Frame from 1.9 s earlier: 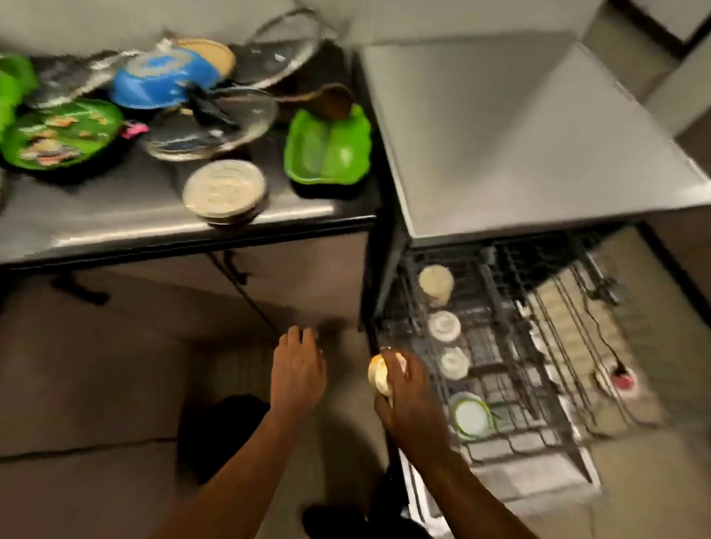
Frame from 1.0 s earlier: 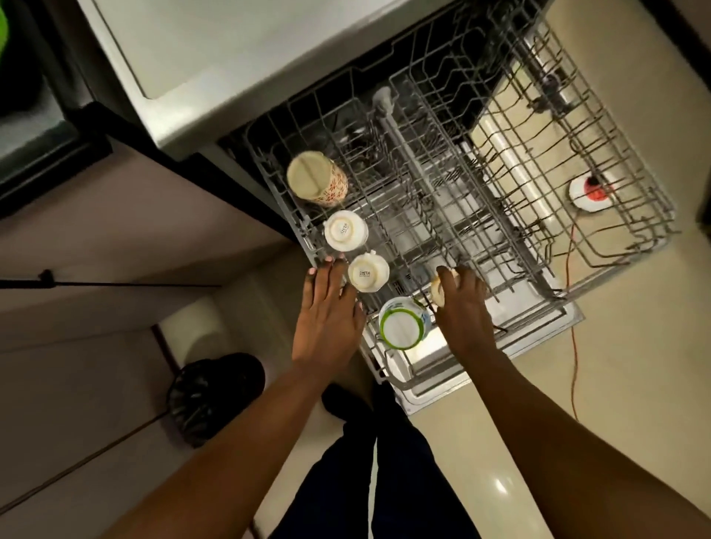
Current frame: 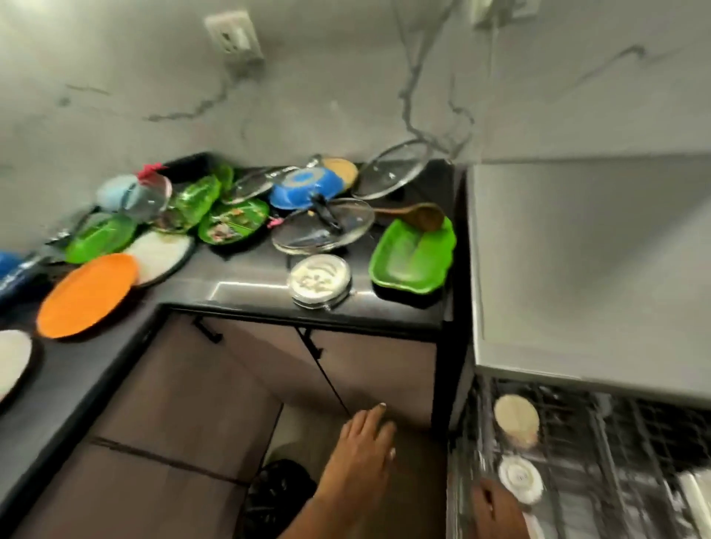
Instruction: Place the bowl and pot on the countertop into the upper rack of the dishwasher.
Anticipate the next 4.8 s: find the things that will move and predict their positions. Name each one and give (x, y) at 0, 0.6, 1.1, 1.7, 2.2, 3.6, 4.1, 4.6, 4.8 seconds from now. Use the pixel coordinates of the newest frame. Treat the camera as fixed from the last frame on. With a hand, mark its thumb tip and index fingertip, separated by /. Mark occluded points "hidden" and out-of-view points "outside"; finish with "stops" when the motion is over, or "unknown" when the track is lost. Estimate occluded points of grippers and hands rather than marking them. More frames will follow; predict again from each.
shallow steel bowl: (320, 281) (320, 281) (320, 281) (320, 281) (320, 281) (391, 423) outside outside outside
left hand: (391, 444)/(393, 418) (241, 321)/(241, 308) (193, 290)/(189, 278) (132, 292)/(116, 283) (269, 276)/(261, 261) (353, 354)/(363, 341) (477, 503)/(489, 481) outside/(529, 502) outside/(519, 500)
right hand: (453, 492)/(457, 507) (320, 337)/(316, 318) (256, 301)/(252, 279) (201, 290)/(195, 269) (273, 288)/(284, 269) (355, 460)/(405, 384) outside outside outside

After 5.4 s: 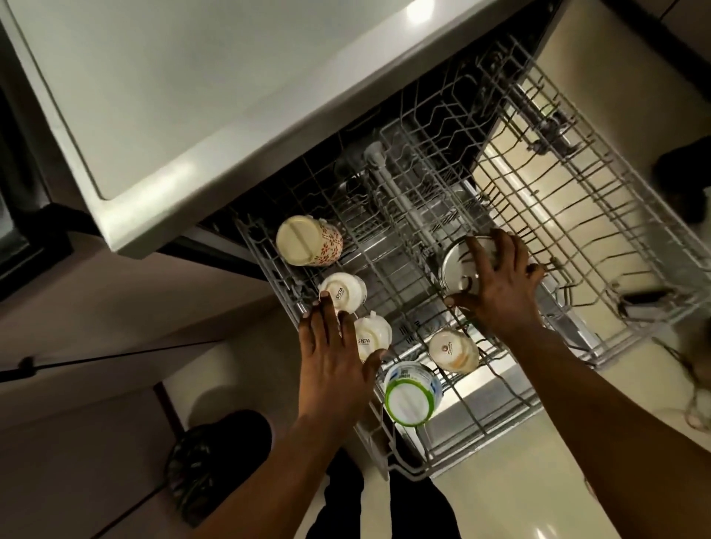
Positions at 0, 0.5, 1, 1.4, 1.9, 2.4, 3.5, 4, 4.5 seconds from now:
left hand: (378, 349)/(338, 318) (360, 347)/(345, 319) (24, 436)/(30, 382) outside outside outside outside outside outside
right hand: (447, 306)/(475, 238) (426, 300)/(443, 256) (86, 396)/(84, 338) outside outside outside outside outside outside

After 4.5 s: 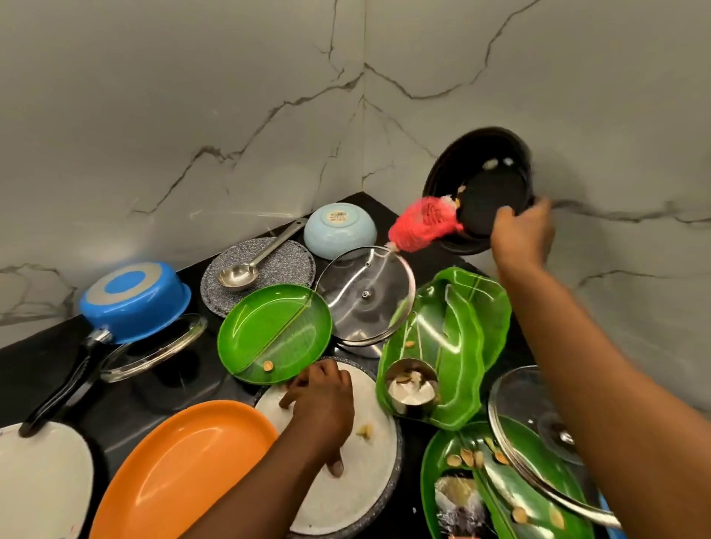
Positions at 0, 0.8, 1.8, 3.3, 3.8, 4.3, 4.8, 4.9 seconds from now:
black plastic bowl: (479, 190) outside hidden hidden hidden hidden hidden hidden
red mesh bag: (424, 223) (453, 275) stops
left hand: (324, 418)/(325, 375) (343, 471)/(326, 399) unknown
right hand: (501, 212)/(518, 206) outside unknown

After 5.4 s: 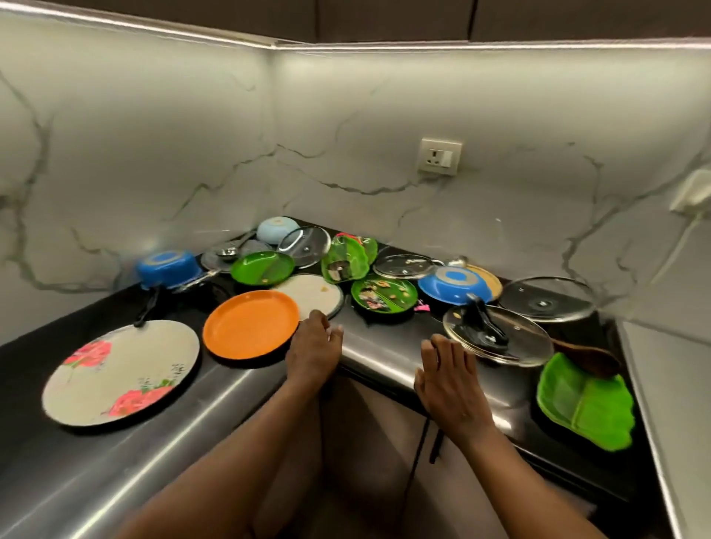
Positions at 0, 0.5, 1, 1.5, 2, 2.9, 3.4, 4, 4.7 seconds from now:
light blue bowl: (278, 230) (278, 230) (278, 230) (278, 230) (279, 229) (294, 183) (333, 241) (441, 397) outside
left hand: (339, 326)/(327, 329) (282, 270)/(270, 267) (281, 267)/(270, 256) (273, 245)/(268, 234) (275, 255)/(269, 245) (278, 241)/(272, 225) (308, 284)/(303, 264) (384, 413)/(384, 386) outside
right hand: (427, 374)/(429, 348) (341, 278)/(342, 265) (310, 240)/(312, 229) (284, 226)/(291, 209) (266, 236)/(270, 212) (282, 188)/(306, 164) (313, 254)/(349, 219) (413, 439)/(461, 371) outside

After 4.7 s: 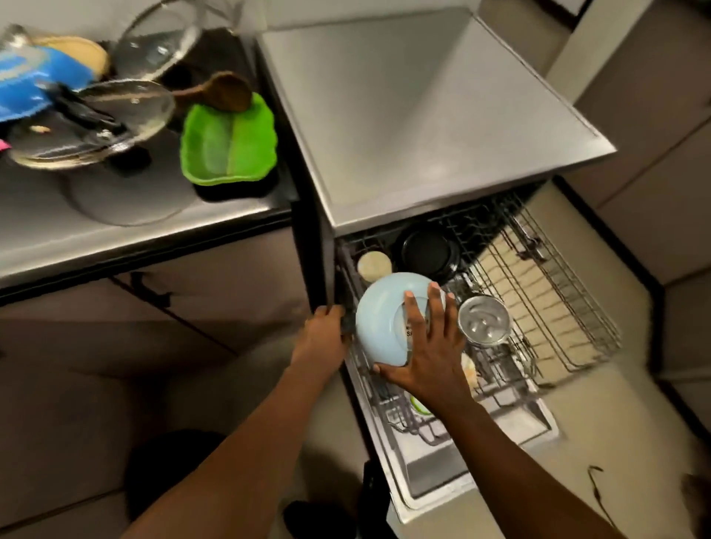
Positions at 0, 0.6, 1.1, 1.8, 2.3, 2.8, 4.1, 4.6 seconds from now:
shallow steel bowl: (483, 320) (483, 320) (483, 320) (483, 320) (483, 320) (483, 320) (511, 365) (501, 364)
light blue bowl: (402, 320) (517, 349) (507, 278) (543, 297) (534, 304) (459, 303) (446, 301) (446, 301)
left hand: (348, 336)/(339, 310) (422, 363)/(377, 305) (396, 331)/(360, 285) (499, 360)/(480, 304) (497, 359)/(464, 308) (403, 320)/(406, 305) (380, 315)/(372, 298) (381, 316)/(372, 300)
right hand: (373, 366)/(410, 294) (483, 383)/(526, 331) (477, 305)/(510, 254) (511, 317)/(559, 278) (501, 321)/(550, 284) (438, 337)/(456, 284) (540, 360)/(537, 349) (505, 361)/(522, 345)

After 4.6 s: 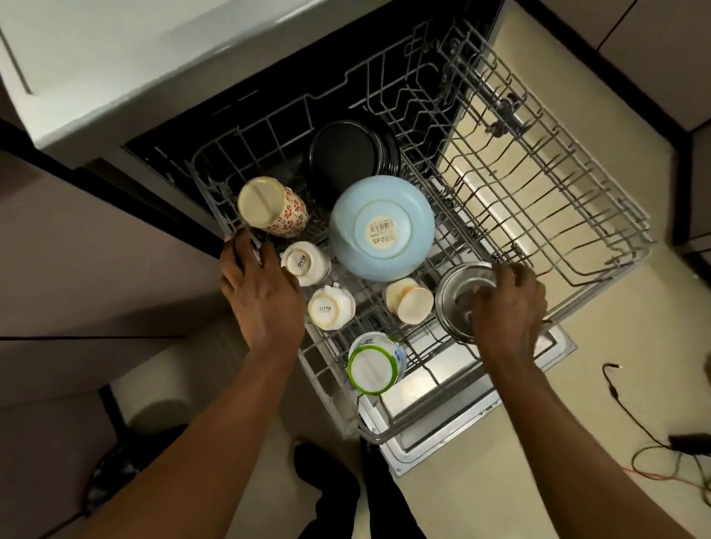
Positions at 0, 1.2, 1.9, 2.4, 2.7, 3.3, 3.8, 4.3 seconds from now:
shallow steel bowl: (472, 303) (490, 302) stops
light blue bowl: (381, 228) (388, 232) (415, 239) (405, 242) stops
left hand: (280, 276)/(265, 253) (278, 273)/(267, 258) (280, 275)/(267, 258) (290, 279)/(268, 251) (245, 351)/(233, 313) outside outside outside
right hand: (478, 297)/(501, 268) (368, 284)/(435, 223) (385, 278)/(399, 195) (408, 327)/(429, 285) (374, 387)/(368, 343) outside outside outside

